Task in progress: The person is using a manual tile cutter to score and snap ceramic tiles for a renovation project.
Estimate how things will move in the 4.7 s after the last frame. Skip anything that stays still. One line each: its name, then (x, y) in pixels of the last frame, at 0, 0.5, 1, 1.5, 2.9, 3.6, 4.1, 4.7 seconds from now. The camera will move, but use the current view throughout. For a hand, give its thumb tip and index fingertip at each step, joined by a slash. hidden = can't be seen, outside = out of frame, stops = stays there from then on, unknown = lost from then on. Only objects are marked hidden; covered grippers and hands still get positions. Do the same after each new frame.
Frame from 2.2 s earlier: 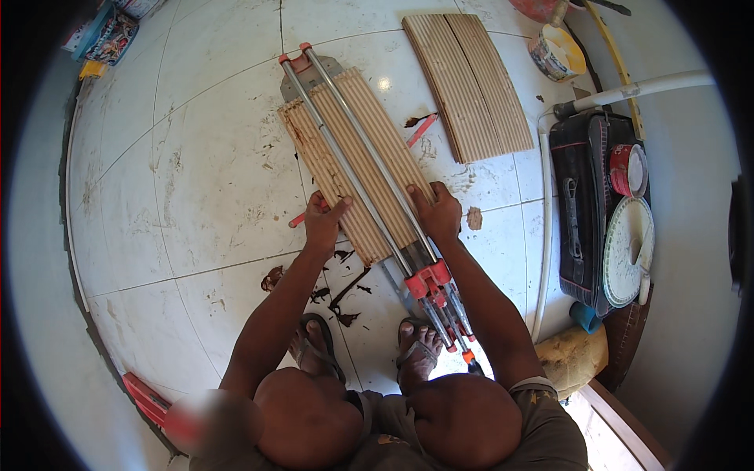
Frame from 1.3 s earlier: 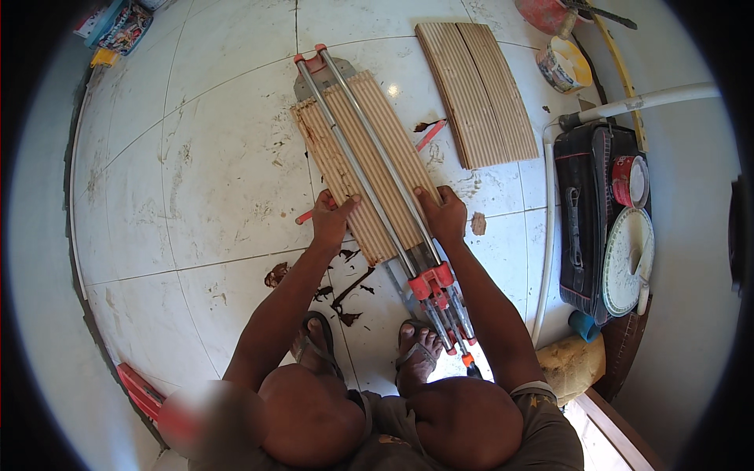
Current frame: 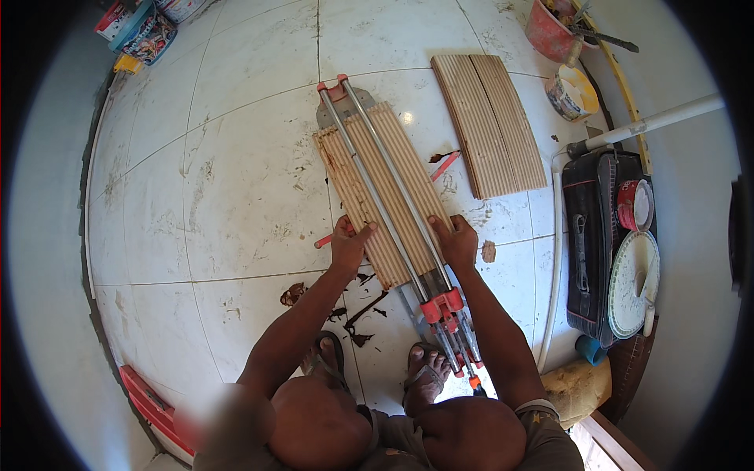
tile cutter's red sliding carriage with lever handle: (454, 331) (454, 331) (454, 331) (454, 331) (437, 289) stops
left hand: (373, 223)/(361, 215) (374, 222)/(361, 216) (372, 221)/(360, 215) (370, 220)/(358, 215) (377, 221)/(365, 216) (391, 270)/(369, 251) (400, 270)/(395, 263) (399, 272)/(395, 264)
right hand: (431, 219)/(445, 224) (430, 218)/(445, 224) (492, 302)/(497, 300) (499, 357)/(497, 358) (467, 355)/(469, 339) stops

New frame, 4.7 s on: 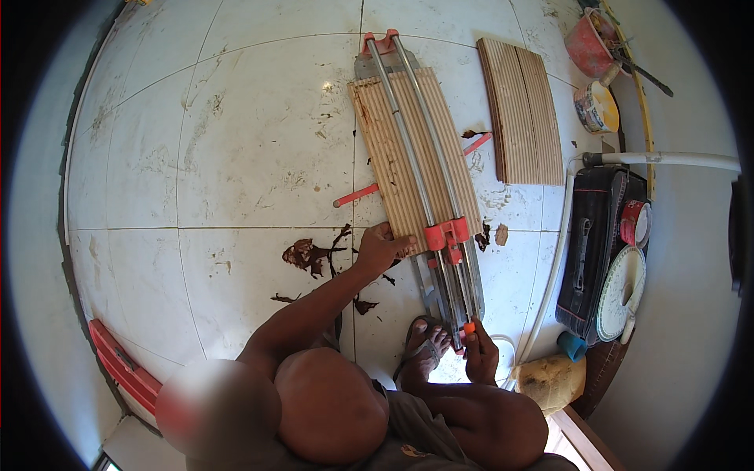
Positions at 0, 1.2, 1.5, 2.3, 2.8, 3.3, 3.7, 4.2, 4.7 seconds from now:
ribbed beige tile with stained edge: (417, 159) (412, 156) (411, 156) (410, 165) (408, 163) (409, 161) (412, 163) (416, 160) (383, 168)
tile cutter's red sliding carriage with lever handle: (455, 263) (448, 243) (418, 121) (397, 60) (399, 67) (399, 68) (422, 115) (460, 307) (477, 310)
left hand: (412, 240)/(407, 232) (411, 242)/(405, 234) (411, 243)/(406, 234) (413, 239)/(408, 232) (414, 237)/(409, 228) (415, 236)/(410, 226) (392, 210)/(401, 222) (397, 215)/(398, 223) (382, 208)/(383, 217)
right hand: (473, 335)/(473, 321) (468, 319)/(471, 303) (445, 202)/(449, 188) (413, 102)/(425, 114) (412, 142)/(413, 142) (415, 137)/(420, 144) (441, 173)/(458, 187) (464, 376)/(477, 373) (452, 178)/(459, 188)

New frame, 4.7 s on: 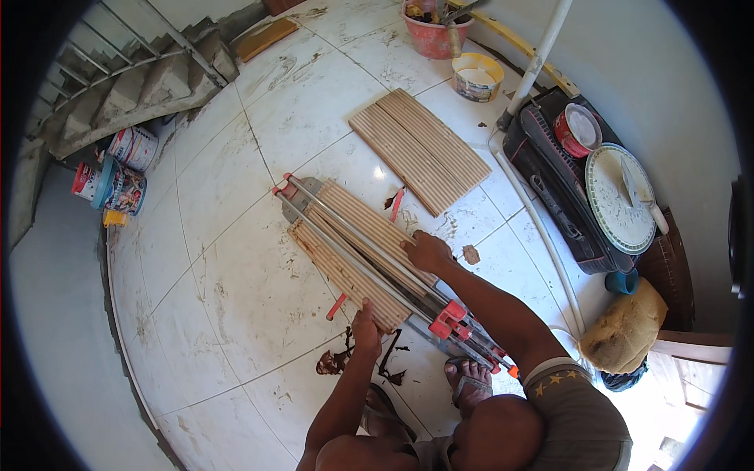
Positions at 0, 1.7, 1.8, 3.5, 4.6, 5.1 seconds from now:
ribbed beige tile with stained edge: (348, 273) (339, 242) (339, 234) (419, 157) (403, 161) (405, 160)
cut strip of ribbed beige tile: (375, 233) (435, 137) stops
left hand: (366, 300)/(376, 305) (338, 318)/(352, 313) (339, 315)/(358, 306) (365, 340)/(356, 326) (447, 216)/(420, 216) (435, 228)/(409, 224)
right hand: (401, 244)/(417, 244) (385, 272)/(394, 234) (375, 288)/(387, 243) (440, 229)/(454, 199) (666, 284)/(674, 270) (681, 301)/(685, 297)

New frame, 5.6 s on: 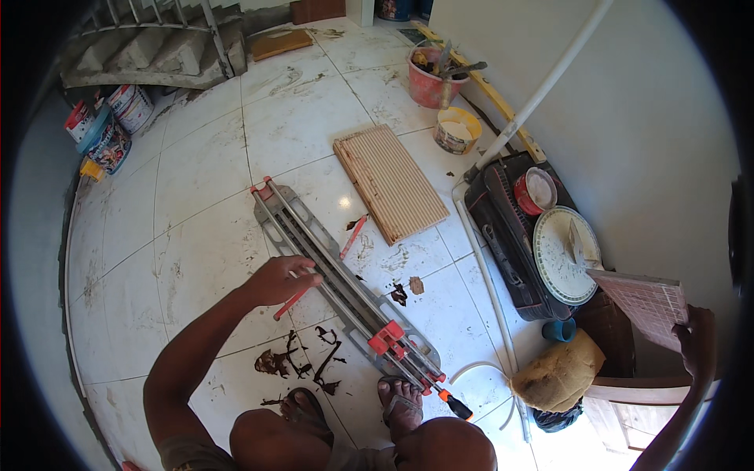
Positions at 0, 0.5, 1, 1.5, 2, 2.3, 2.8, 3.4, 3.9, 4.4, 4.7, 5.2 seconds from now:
ribbed beige tile: (642, 306) (339, 276) (256, 285) (312, 314) (288, 321) (303, 298) (321, 273) (319, 269) stops
left hand: (319, 280)/(312, 267) (287, 276)/(325, 279) (246, 320)/(254, 313) (284, 349)/(292, 347) (269, 337)/(278, 344) (283, 311)/(292, 316) (305, 286)/(312, 289) (314, 292)/(297, 292) (314, 291)/(307, 292) stops
right hand: (487, 380)/(487, 365) (398, 291)/(375, 279) (308, 344)/(288, 315) (325, 151)/(354, 124) (396, 306)/(401, 293) (396, 310)/(399, 300) (376, 289)/(381, 287) (373, 284)/(386, 283) (371, 281)/(380, 270) stops

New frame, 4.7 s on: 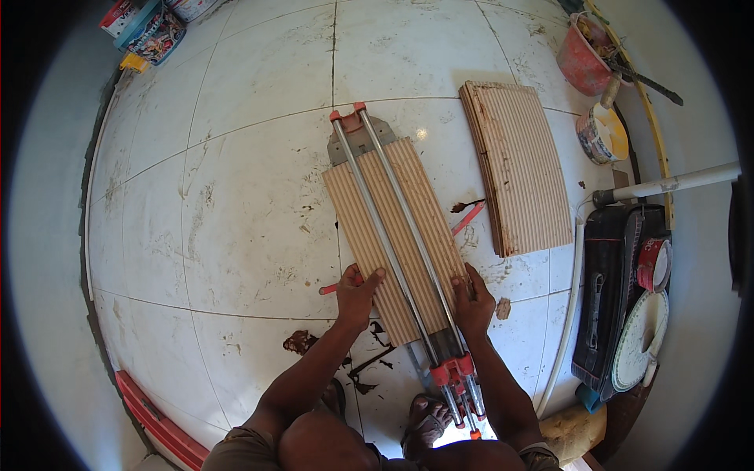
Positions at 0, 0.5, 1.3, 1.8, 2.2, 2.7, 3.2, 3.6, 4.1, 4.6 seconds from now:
tile cutter's red sliding carriage with lever handle: (459, 391) (459, 391) (459, 391) (459, 391) (459, 391) (459, 391) (459, 391) (459, 391) (459, 391) (458, 375)
left hand: (380, 270)/(372, 265) (380, 267)/(372, 265) (395, 287)/(359, 259) (394, 286)/(361, 260) (393, 285)/(363, 257) (393, 284)/(364, 257) (395, 284)/(363, 256) (395, 283)/(364, 256) stops
right hand: (457, 281)/(467, 267) (455, 280)/(467, 266) (453, 279)/(465, 267) (449, 277)/(462, 266) (448, 275)/(462, 264) (450, 273)/(460, 271) (452, 271)/(460, 279) (450, 270)/(459, 275) (488, 396)/(493, 387) (476, 434)/(488, 418)

